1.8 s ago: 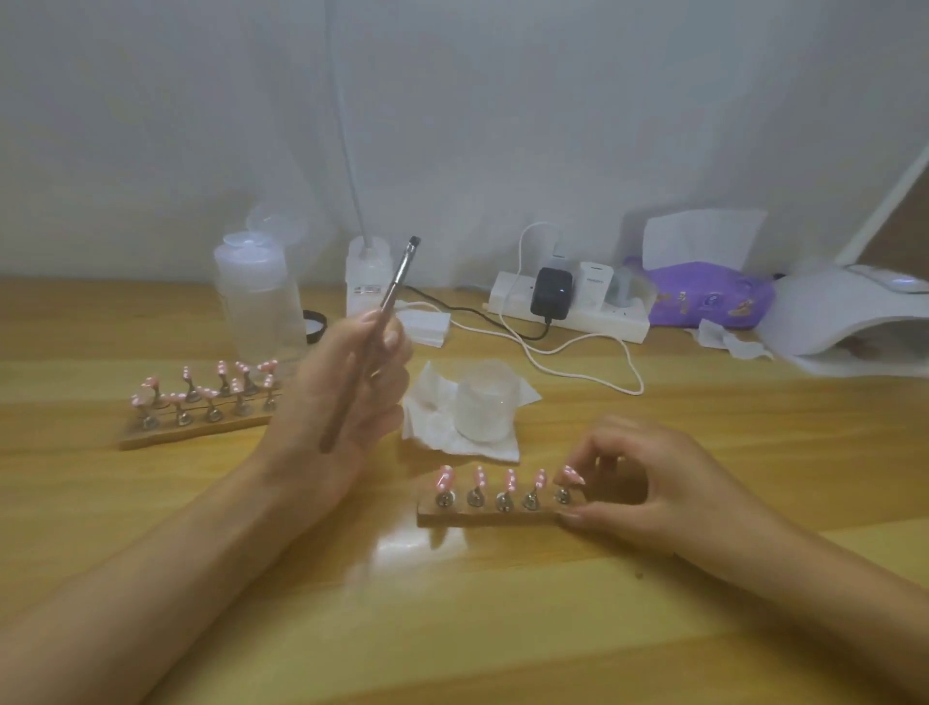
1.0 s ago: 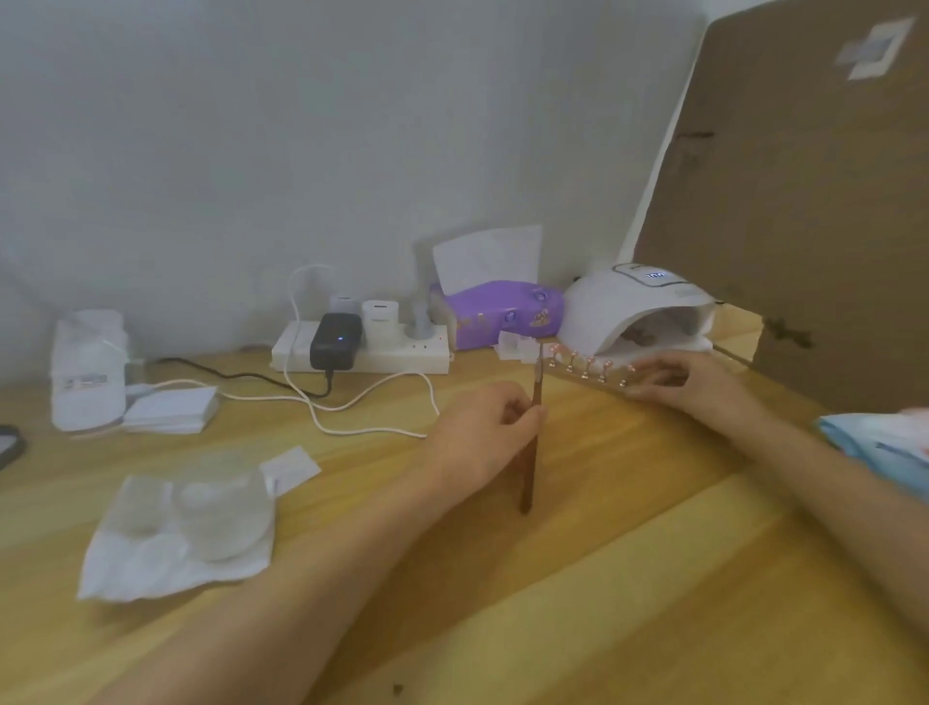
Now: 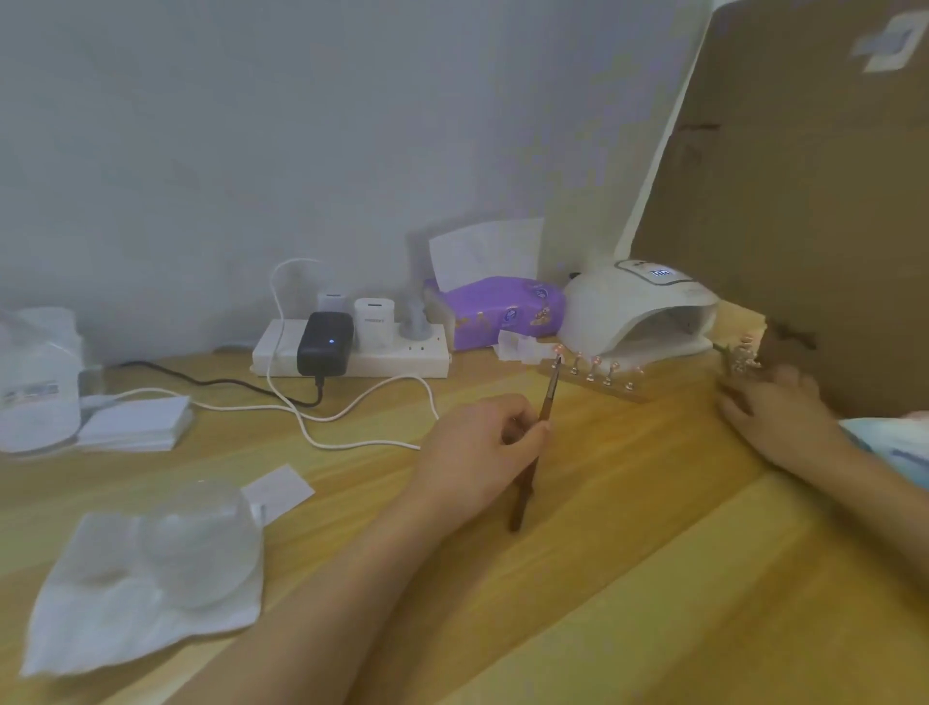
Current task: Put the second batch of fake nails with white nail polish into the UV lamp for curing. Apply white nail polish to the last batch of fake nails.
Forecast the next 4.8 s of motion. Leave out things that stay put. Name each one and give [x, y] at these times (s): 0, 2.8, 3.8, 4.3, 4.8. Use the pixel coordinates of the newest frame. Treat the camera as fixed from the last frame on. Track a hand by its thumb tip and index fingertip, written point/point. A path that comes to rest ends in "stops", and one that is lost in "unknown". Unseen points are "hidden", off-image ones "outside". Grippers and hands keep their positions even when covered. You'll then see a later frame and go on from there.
thin brown nail brush: [536, 445] [536, 443] [537, 444] [519, 429] [403, 438]
left hand: [550, 417]/[534, 446] [549, 417]/[535, 445] [550, 420]/[533, 450] [533, 412]/[521, 432] outside/[21, 474]
right hand: [721, 390]/[722, 384] [741, 312]/[736, 279] unknown

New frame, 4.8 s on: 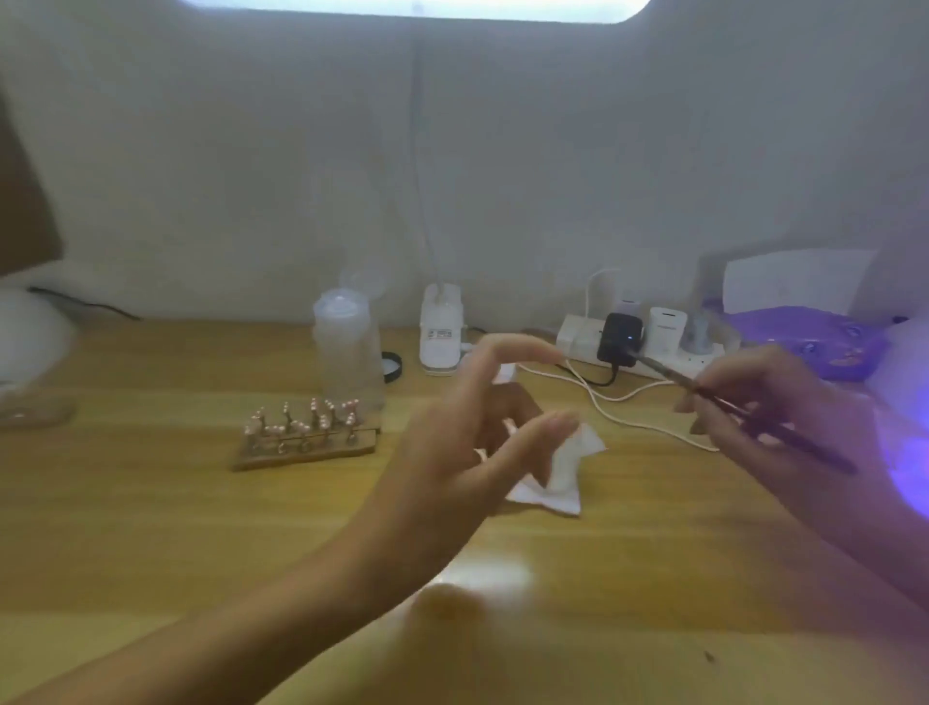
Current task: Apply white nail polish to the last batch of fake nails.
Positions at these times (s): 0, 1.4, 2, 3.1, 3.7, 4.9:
thin brown nail brush: [743, 414] [671, 397] [663, 369] [610, 391] [633, 399] [622, 405]
wooden stand with pink fake nails: [305, 452] [561, 568] [553, 560] stops
pink fake nail on a metal holder: [250, 436] [498, 545] [495, 549] [519, 393] [517, 428] [526, 434]
left hand: [573, 419]/[564, 363] [513, 579]/[508, 545] [494, 555]/[494, 557] [522, 399]/[516, 402] [511, 427]/[503, 430] [519, 434]/[506, 439]
right hand: [689, 398]/[703, 394] [686, 378]/[690, 395] [667, 339]/[671, 358] [601, 368]/[612, 389] [657, 376]/[663, 396] [646, 380]/[656, 402]

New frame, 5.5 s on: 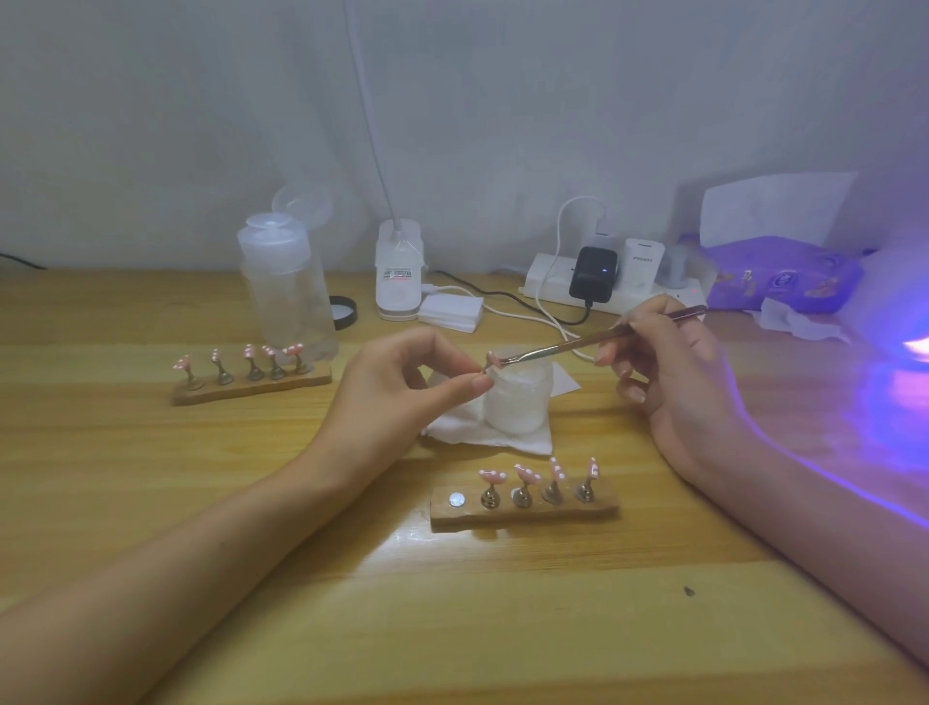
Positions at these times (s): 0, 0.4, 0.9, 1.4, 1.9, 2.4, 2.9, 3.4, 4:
thin brown nail brush: [598, 339] [600, 325] [607, 332] [615, 326] [607, 331] [611, 332] [604, 332] stops
right hand: [626, 311]/[637, 327] [631, 301]/[640, 322] [635, 308]/[645, 326] [639, 292]/[645, 313] [617, 297]/[623, 325] [643, 303]/[638, 326] [639, 302]/[637, 326] stops

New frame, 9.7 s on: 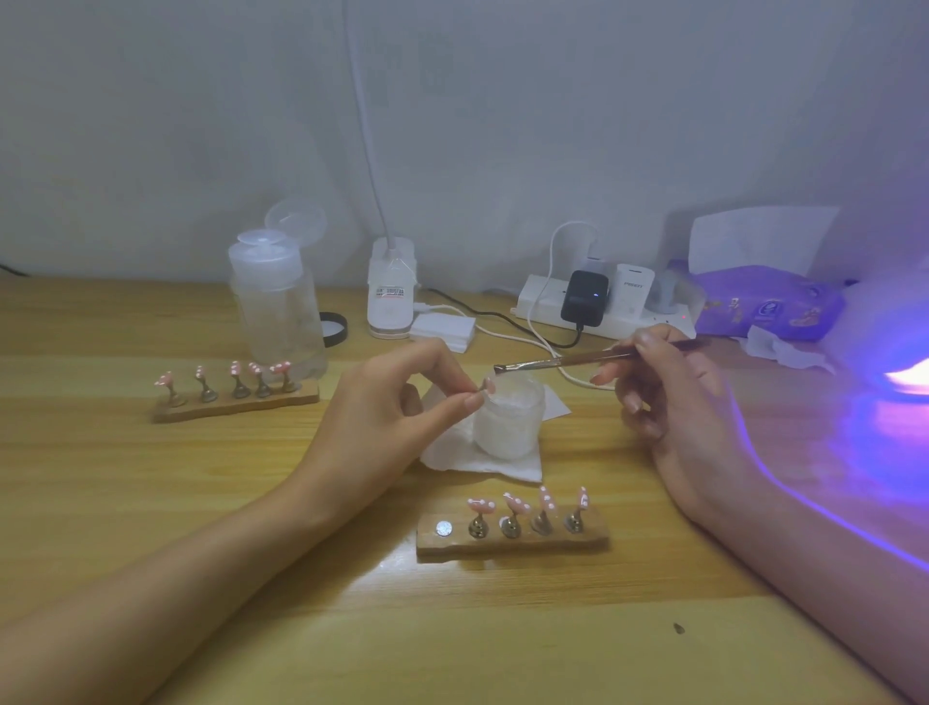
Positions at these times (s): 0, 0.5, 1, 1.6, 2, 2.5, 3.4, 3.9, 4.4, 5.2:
thin brown nail brush: [599, 356] [602, 360] [597, 365] [595, 362] [633, 351] [684, 353] [599, 355] [596, 364] [593, 363] [601, 362]
right hand: [633, 334]/[624, 355] [635, 332]/[626, 353] [626, 337]/[620, 356] [625, 335]/[619, 354] [662, 316]/[666, 337] [695, 348]/[704, 332] [629, 327]/[637, 352] [626, 330]/[637, 356] [625, 330]/[632, 358] [633, 329]/[646, 358]

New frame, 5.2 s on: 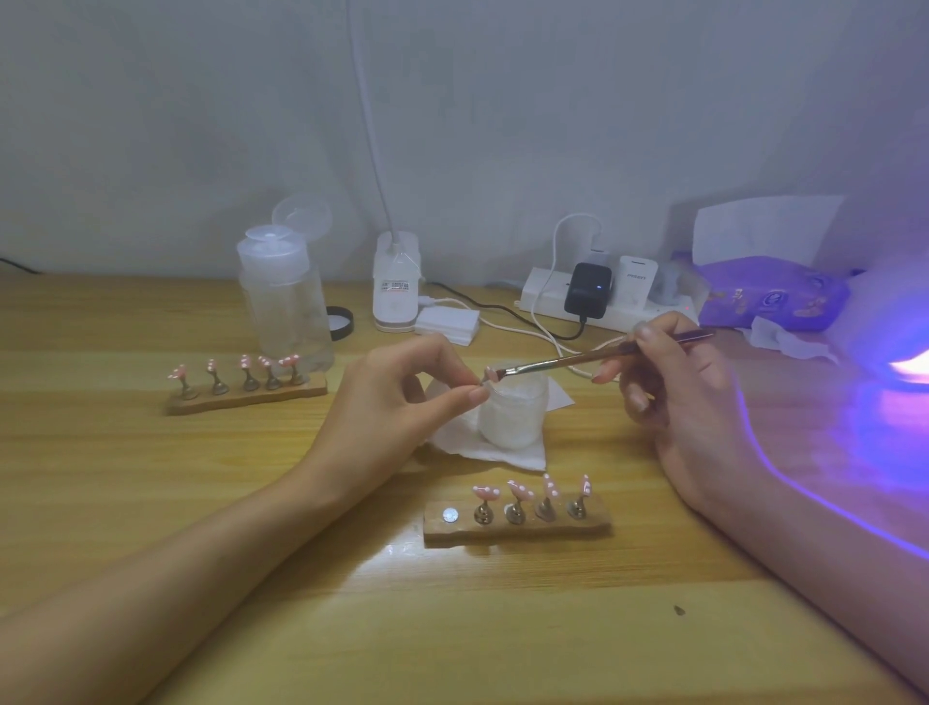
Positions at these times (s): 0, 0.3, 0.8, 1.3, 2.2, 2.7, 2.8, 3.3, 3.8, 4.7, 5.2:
pink fake nail on a metal holder: [489, 375] [487, 377] [487, 377] [490, 380] [490, 380] [486, 379] [489, 380] [433, 279] [430, 487] [448, 495] [441, 495]
left hand: [487, 390]/[471, 396] [485, 391]/[470, 398] [482, 389]/[469, 395] [483, 386]/[469, 395] [487, 386]/[468, 397] [479, 388]/[465, 398] [480, 390]/[467, 400] [440, 287]/[432, 286] [455, 496]/[442, 498] [478, 518]/[448, 503] [469, 516]/[467, 500]

